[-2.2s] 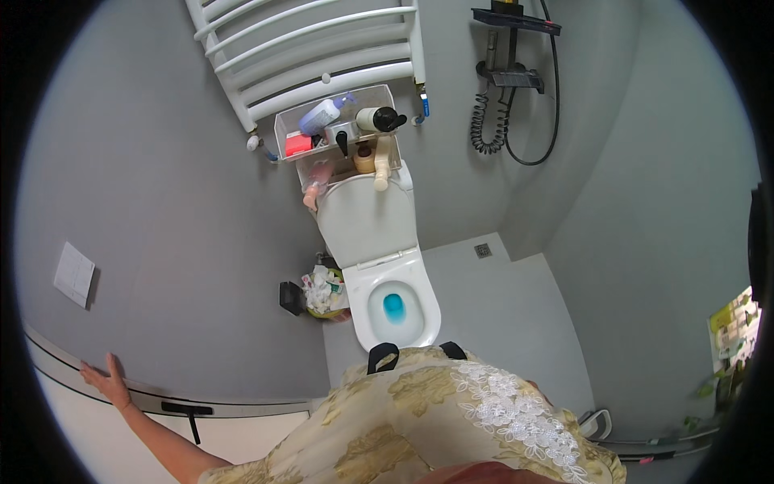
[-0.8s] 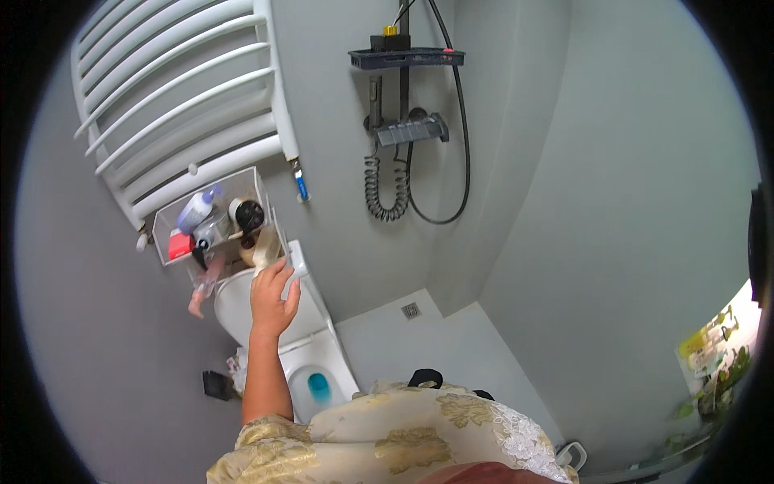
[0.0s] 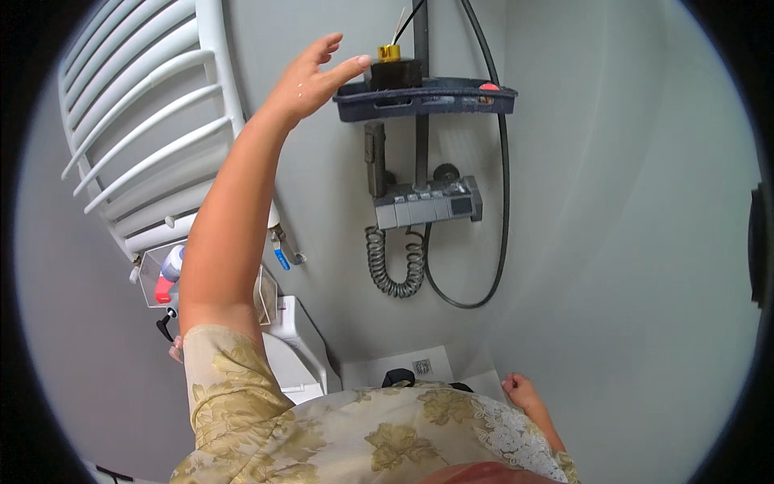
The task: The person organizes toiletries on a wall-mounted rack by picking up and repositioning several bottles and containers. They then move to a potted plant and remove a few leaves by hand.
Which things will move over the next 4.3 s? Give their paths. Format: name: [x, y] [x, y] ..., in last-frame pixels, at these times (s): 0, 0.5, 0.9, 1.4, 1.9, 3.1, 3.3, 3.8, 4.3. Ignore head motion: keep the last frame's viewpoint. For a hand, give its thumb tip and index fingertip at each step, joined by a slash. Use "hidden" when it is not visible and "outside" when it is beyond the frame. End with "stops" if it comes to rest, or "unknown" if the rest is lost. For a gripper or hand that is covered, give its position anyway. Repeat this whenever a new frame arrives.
black reed diffuser bottle with gold cap: [393, 74] [398, 71] [387, 70] [380, 73] [379, 72] [362, 54] [362, 64] [374, 77] [372, 77]
left hand: [364, 62]/[335, 37] [400, 77]/[372, 48] [396, 73]/[369, 39] [396, 73]/[362, 44] [398, 73]/[366, 47] [376, 40]/[345, 16] [375, 49]/[348, 25] [388, 69]/[362, 43] [383, 70]/[360, 46]
right hand: [501, 385]/[506, 380] [519, 308]/[517, 292] [550, 150]/[543, 131] [483, 81]/[486, 75] [481, 96]/[484, 91] [474, 90]/[475, 87] [459, 80]/[474, 79] [425, 97]/[437, 95] [426, 97]/[432, 91]

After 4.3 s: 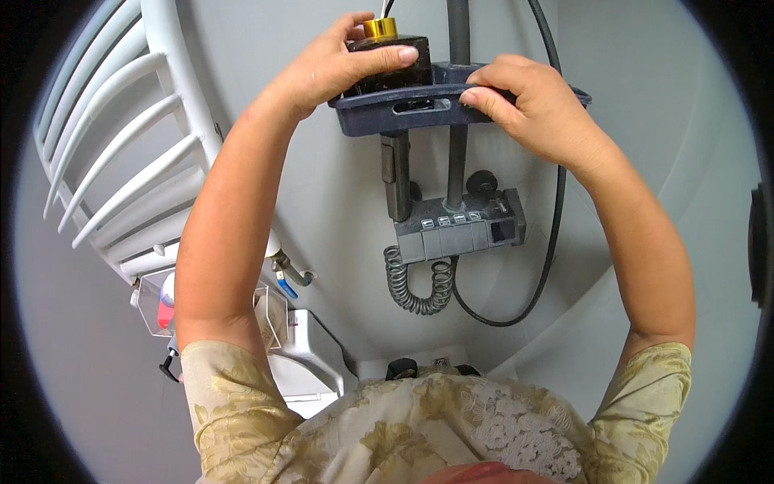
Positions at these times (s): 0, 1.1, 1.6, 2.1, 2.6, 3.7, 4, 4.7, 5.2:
left hand: [407, 55]/[369, 22] [358, 95]/[334, 75] [366, 98]/[331, 81] [378, 170]/[357, 145] [412, 189]/[403, 183] [403, 230]/[390, 206] [400, 233]/[388, 210] [405, 233]/[389, 211] [413, 224]/[392, 204]
right hand: [472, 96]/[478, 86] [569, 99]/[573, 91] [569, 101]/[574, 90] [573, 174]/[588, 159] [511, 233]/[520, 215] [494, 237]/[503, 203] [562, 216]/[541, 191] [458, 228]/[453, 213] [450, 230]/[445, 214]

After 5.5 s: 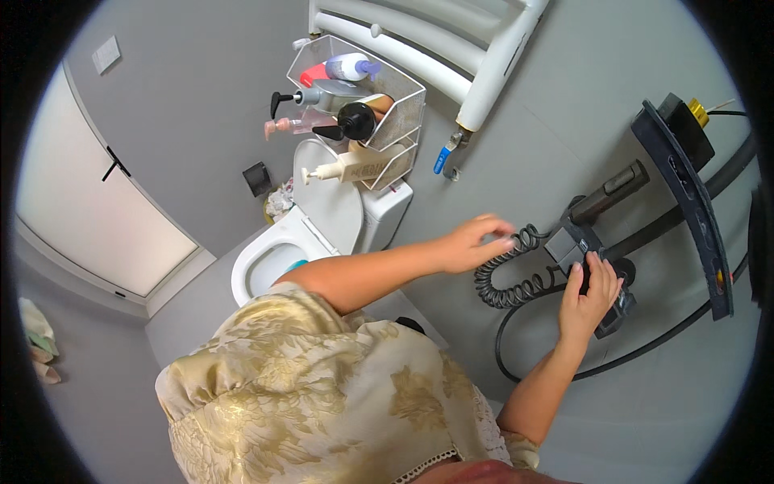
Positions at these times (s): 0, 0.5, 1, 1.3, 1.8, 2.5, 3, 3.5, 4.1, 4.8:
small red box: [313, 75] [313, 75] [313, 75] [313, 75] [314, 74] [329, 80] [314, 78] [319, 77] [321, 75] [332, 76]
small glass bottle with black cap: hidden hidden hidden [310, 79] [310, 79] [310, 79] [315, 78] [299, 57] [307, 57] [325, 89]
left hand: [508, 248]/[510, 231] [312, 183]/[319, 187] [242, 177]/[249, 181] [237, 175]/[244, 179] [291, 76]/[294, 73] [337, 101]/[350, 93] [329, 93]/[338, 83] [311, 69]/[326, 64] [310, 65]/[326, 62] [326, 83]/[336, 73]
right hand: [579, 267]/[590, 255] [470, 176]/[476, 169] [373, 84]/[381, 63] [380, 80]/[384, 67] [365, 40]/[373, 35] [383, 35]/[386, 29] [390, 37]/[392, 30] [383, 38]/[385, 32] stops

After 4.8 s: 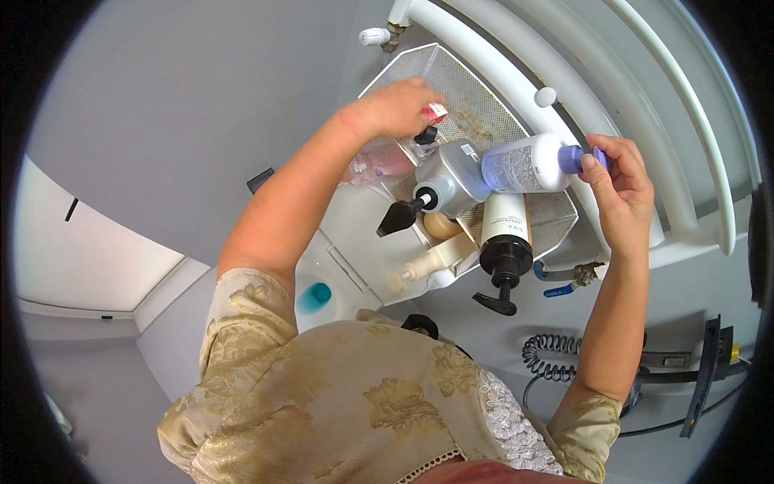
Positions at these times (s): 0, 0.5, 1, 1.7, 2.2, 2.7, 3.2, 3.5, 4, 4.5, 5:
white and purple pump bottle: [528, 165] [529, 165] [535, 158] [471, 88] [438, 82] [436, 69] [439, 85] [423, 97] [446, 113] stops
silver pump bottle: [452, 177] [452, 177] [452, 177] [452, 177] [452, 177] [452, 177] [452, 177] [452, 177] [469, 160] [521, 140] [473, 165]
left hand: [421, 122]/[434, 107] [416, 124]/[418, 99] [424, 98]/[423, 91] [413, 130]/[402, 111] [416, 111]/[407, 75] [411, 101]/[404, 69] [387, 124]/[385, 86] [382, 125]/[375, 82] [370, 137]/[365, 97] [358, 145]/[363, 106] [362, 149]/[366, 116]
right hand: [585, 159]/[587, 140] [586, 144]/[587, 128] [603, 119]/[601, 104] [513, 35]/[514, 28] [440, 25]/[458, 15] [417, 66]/[423, 34] [369, 120]/[368, 95] [422, 143]/[409, 102] [431, 209]/[412, 173] [537, 140]/[542, 108] [451, 180]/[447, 148]

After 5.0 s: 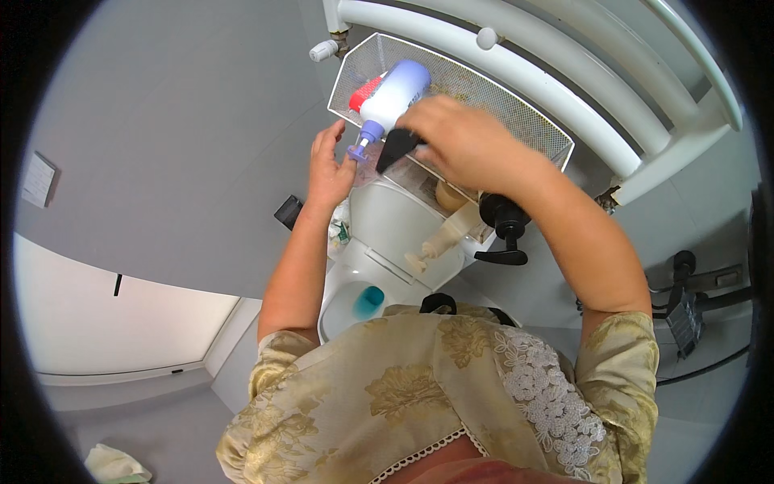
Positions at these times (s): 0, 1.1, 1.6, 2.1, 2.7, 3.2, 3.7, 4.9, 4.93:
white and purple pump bottle: [395, 94] [396, 96] [415, 96] [411, 101] [417, 108] [427, 119] stops
silver pump bottle: [433, 131] [469, 149] stops
black pump bottle with cream label: [503, 206] [503, 206] [524, 167] [523, 165] [556, 215] [567, 231] [559, 239] [535, 212] [535, 212]
left hand: [351, 152]/[343, 122] [337, 116]/[343, 121] [377, 93]/[373, 89] [362, 99]/[363, 93] [384, 132]/[372, 112] [392, 191]/[388, 186] [465, 284]/[480, 230] [505, 280]/[477, 199] [505, 279]/[476, 199]
right hand: [425, 153]/[408, 125] [536, 239]/[511, 193] [522, 180]/[529, 148] [574, 112]/[556, 110] [656, 173]/[655, 160] [667, 189]/[675, 180] [664, 197]/[669, 190] [627, 140]/[589, 120] [627, 140]/[589, 120]

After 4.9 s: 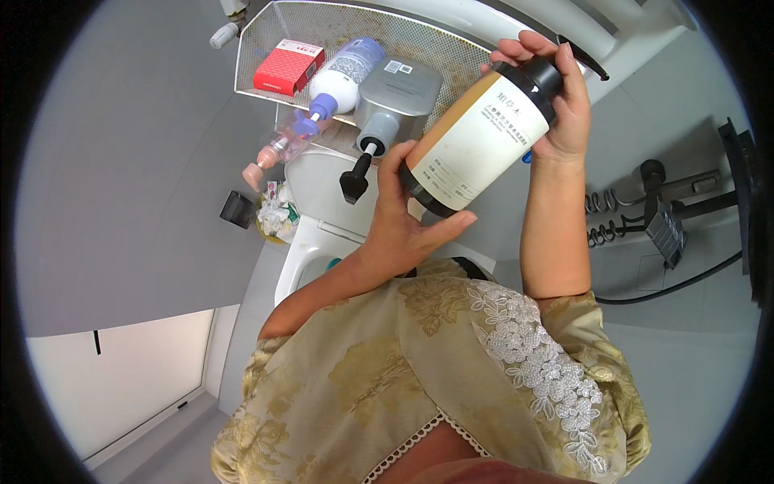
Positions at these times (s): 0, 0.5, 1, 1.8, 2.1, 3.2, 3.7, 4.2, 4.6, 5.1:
black pump bottle with cream label: [480, 139] [475, 138] [478, 134] [491, 130] [490, 130] [486, 130] [474, 105] [443, 112] [438, 122] [444, 120]
left hand: [463, 219]/[411, 141] [459, 218]/[413, 139] [432, 194]/[398, 124] [389, 164]/[386, 117] [393, 168]/[389, 121] [405, 176]/[400, 131] [407, 176]/[401, 132] [407, 175]/[397, 135] [401, 175]/[394, 134] [396, 192]/[395, 167]
right hand: [569, 51]/[522, 36] [560, 50]/[518, 41] [562, 54]/[526, 50] [575, 53]/[544, 47] unknown

